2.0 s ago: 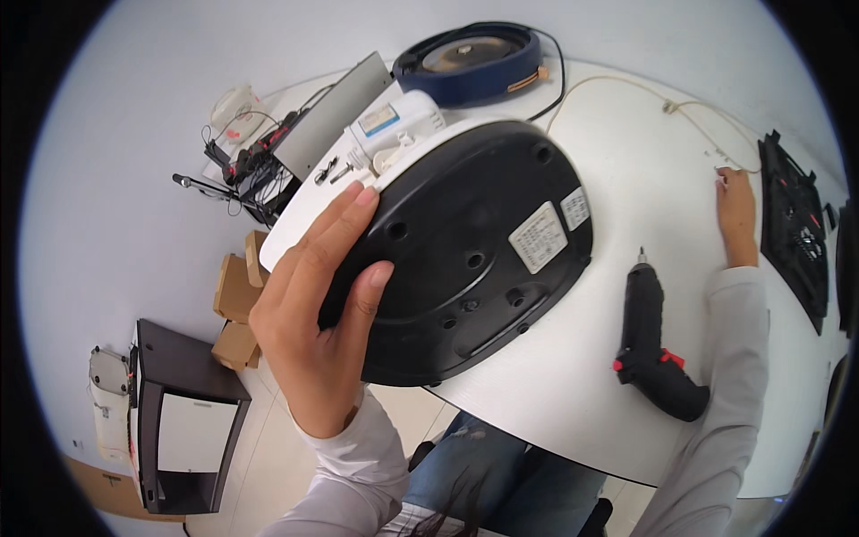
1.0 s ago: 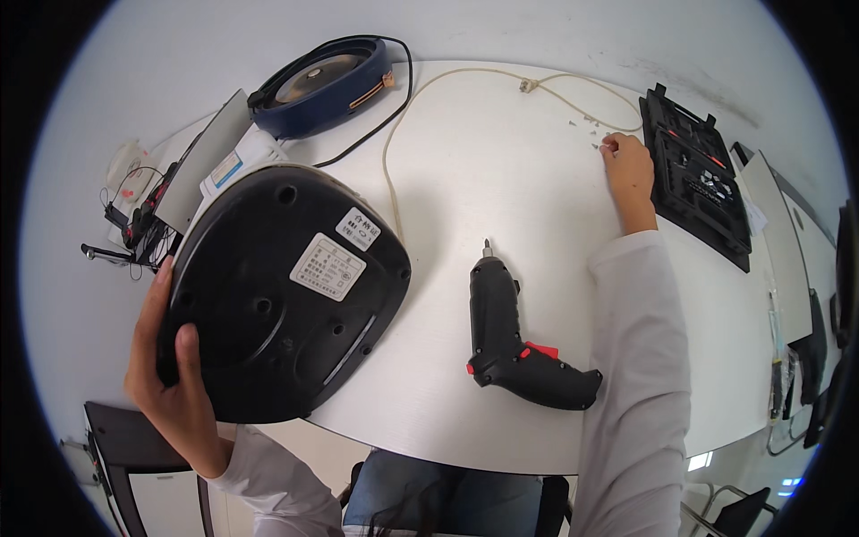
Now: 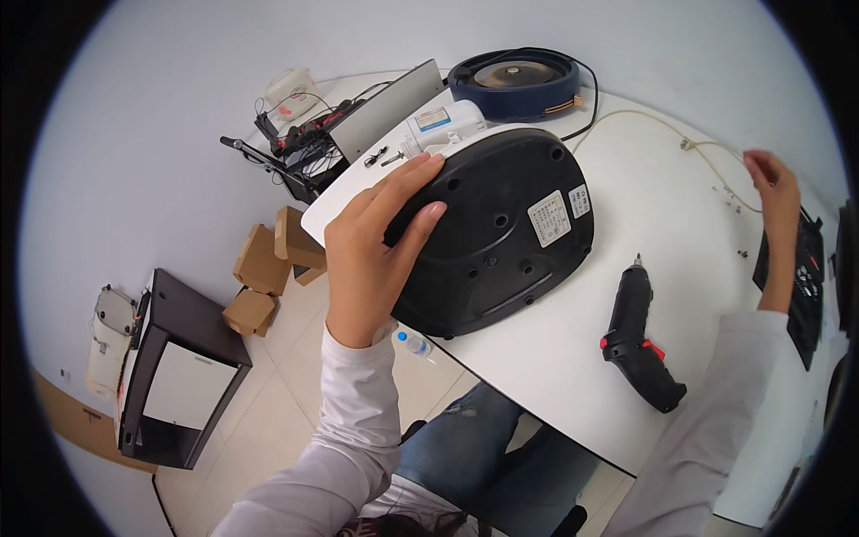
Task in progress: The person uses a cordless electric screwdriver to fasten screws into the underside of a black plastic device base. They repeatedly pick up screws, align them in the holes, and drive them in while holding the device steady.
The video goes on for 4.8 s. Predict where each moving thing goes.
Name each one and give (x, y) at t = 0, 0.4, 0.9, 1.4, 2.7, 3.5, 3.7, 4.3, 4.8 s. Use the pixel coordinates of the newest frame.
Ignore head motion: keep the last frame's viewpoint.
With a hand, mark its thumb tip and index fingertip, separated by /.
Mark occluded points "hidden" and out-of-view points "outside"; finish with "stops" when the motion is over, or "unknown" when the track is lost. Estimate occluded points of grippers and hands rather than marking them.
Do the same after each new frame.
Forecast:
white desk fan body with black base: (491, 231) (477, 247) (466, 249) (464, 247) (489, 229) (472, 232) stops
black and red cordless screwdriver: (631, 338) (631, 338) (631, 338) (631, 338) (636, 328) (568, 306) (560, 307) (565, 283) (546, 291)
small silver screw: (745, 154) (477, 205) (465, 186) (457, 181) (452, 185) (452, 185) (452, 185) hidden hidden
left hand: (435, 208)/(430, 163) (456, 198)/(450, 160) (453, 200)/(446, 164) (451, 202)/(440, 166) (437, 206)/(430, 166) (442, 207)/(432, 166) stops
right hand: (746, 161)/(746, 159) (503, 216)/(509, 206) (489, 186)/(492, 183) (476, 183)/(481, 175) (636, 376)/(659, 339) (532, 376)/(577, 311) (526, 376)/(569, 314) (539, 358)/(589, 296) (513, 359)/(555, 308)

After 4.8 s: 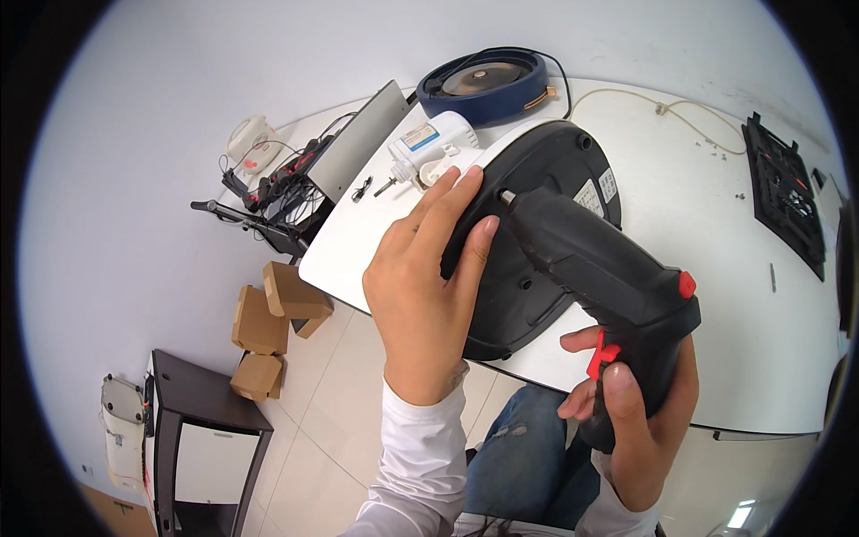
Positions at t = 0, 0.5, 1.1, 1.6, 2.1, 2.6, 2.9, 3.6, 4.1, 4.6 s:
white desk fan body with black base: (517, 246) (515, 248) (519, 246) (517, 244) (522, 244) (524, 242) (523, 242) (520, 245) (543, 235) (533, 231)
black and red cordless screwdriver: (617, 282) (623, 277) (618, 267) (604, 268) (607, 265) (606, 265) (606, 265) (621, 279) (745, 309) (740, 304)
right hand: (621, 357)/(628, 297) (617, 357)/(632, 289) (627, 347)/(646, 272) (627, 342)/(654, 270) (626, 337)/(649, 269) unknown

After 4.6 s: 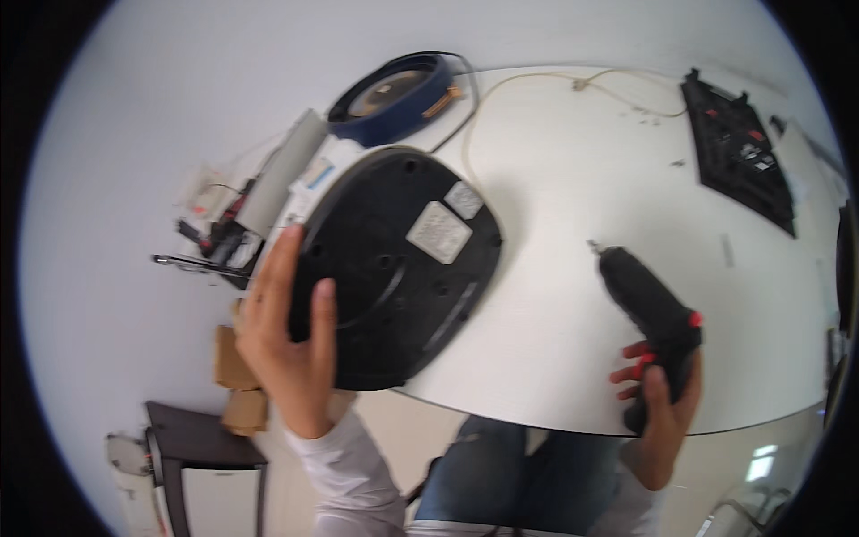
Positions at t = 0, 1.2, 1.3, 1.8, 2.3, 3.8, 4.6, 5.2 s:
white desk fan body with black base: (385, 268) (387, 264) (396, 270) (390, 278) (383, 278) (376, 272) (396, 272) (407, 255)
black and red cordless screwdriver: (658, 315) (580, 298) (582, 298) (577, 296) (575, 307) (582, 308) stops
small silver screw: hidden hidden hidden hidden hidden hidden (454, 162) (438, 178)
left hand: (318, 283)/(297, 230) (358, 274)/(369, 245) (356, 278)/(369, 239) (318, 277)/(322, 239) (294, 300)/(297, 263) (317, 329)/(322, 280) (427, 180)/(439, 121) (418, 183)/(424, 152)
right hand: (652, 362)/(664, 329) (588, 348)/(617, 306) (588, 346)/(617, 304) (581, 341)/(600, 302) (579, 354)/(597, 299) (622, 118)/(625, 119) (466, 170)/(460, 159) (453, 188)/(452, 181)

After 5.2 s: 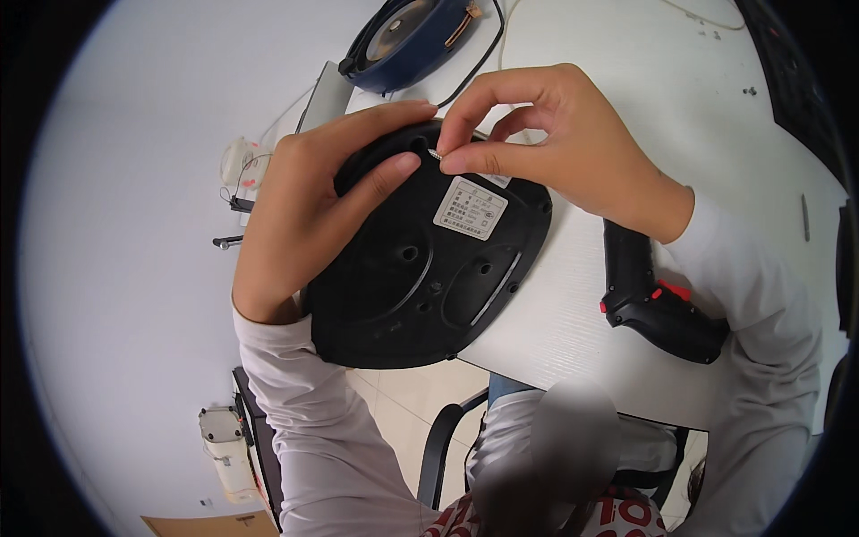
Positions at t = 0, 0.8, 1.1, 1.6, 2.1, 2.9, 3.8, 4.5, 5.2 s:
white desk fan body with black base: (419, 248) (402, 252) (404, 250) (410, 259) (412, 265) (409, 268) (400, 267) (409, 262) (412, 261)
black and red cordless screwdriver: (638, 293) (638, 293) (638, 293) (637, 270) (680, 273) (597, 224) (574, 213) (581, 198) (582, 193)
small silver screw: (435, 154) hidden hidden (431, 137) (431, 137) hidden hidden hidden hidden
left hand: (415, 162)/(419, 117) (419, 173)/(398, 116) (422, 170)/(402, 116) (419, 162)/(406, 108) (412, 182)/(413, 106) (413, 178)/(411, 111) (415, 183)/(407, 107) (416, 176)/(409, 106) (420, 176)/(411, 111)
right hand: (455, 165)/(457, 152) (431, 151)/(435, 129) (437, 152)/(429, 110) (658, 355)/(661, 263) (656, 349)/(684, 260) (576, 319)/(601, 232) (547, 313)/(588, 211) (556, 303)/(593, 206) (558, 303)/(597, 201)

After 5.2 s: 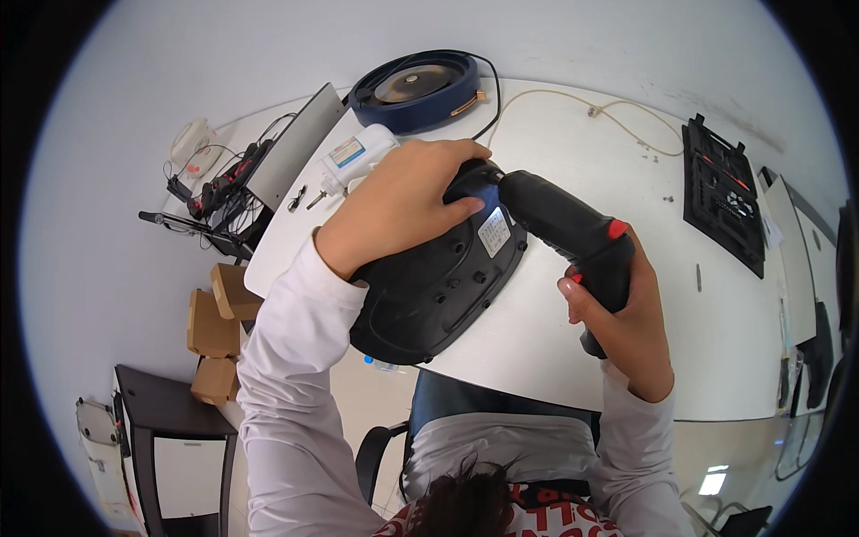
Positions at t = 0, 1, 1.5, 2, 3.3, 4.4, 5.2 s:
white desk fan body with black base: (440, 259) (444, 259) (445, 259) (440, 295) (403, 276) (429, 255) (433, 254)
black and red cordless screwdriver: (574, 231) (578, 228) (579, 229) (604, 237) (546, 232) (615, 238) (606, 255)
left hand: (471, 200)/(480, 157) (478, 204)/(486, 153) (480, 202)/(488, 153) (483, 205)/(498, 163) (415, 209)/(453, 163) (464, 201)/(490, 162) outside
right hand: (560, 286)/(582, 235) (566, 283)/(586, 233) (567, 284)/(588, 235) (564, 286)/(586, 237) (532, 292)/(566, 219) (598, 281)/(603, 244) (601, 284)/(624, 240)

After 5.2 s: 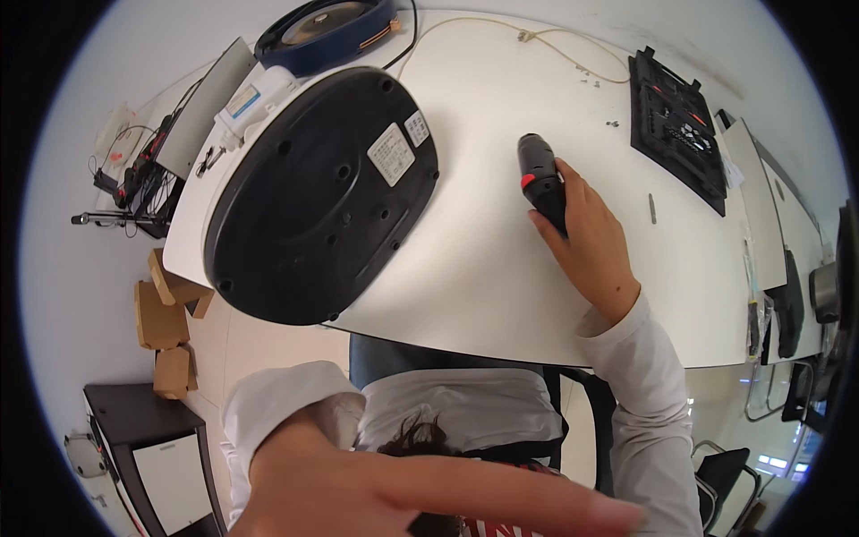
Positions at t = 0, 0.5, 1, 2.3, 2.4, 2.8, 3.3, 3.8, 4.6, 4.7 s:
white desk fan body with black base: (326, 196) (326, 196) (326, 196) (326, 196) (326, 196) (326, 196) (278, 200) (212, 182) (180, 188) (178, 189)
black and red cordless screwdriver: (541, 181) (538, 188) (551, 196) stops
small silver screw: hidden hidden hidden outside outside (365, 186) (356, 181) (263, 132) (268, 125) (283, 93)
left hand: outside outside (480, 526)/(440, 485) (447, 311)/(459, 289) (446, 311)/(457, 292) (308, 316)/(225, 338) (269, 279)/(238, 263) (197, 271)/(193, 246) (170, 283)/(173, 256) (167, 284)/(165, 261)
right hand: (538, 216)/(563, 165) (540, 222)/(558, 168) (611, 83)/(607, 72) (611, 6)/(618, 2) (616, 1)/outside (381, 195)/(378, 173) (365, 190)/(367, 174) (276, 139)/(276, 120) (280, 129)/(273, 117) (292, 101)/(289, 81)

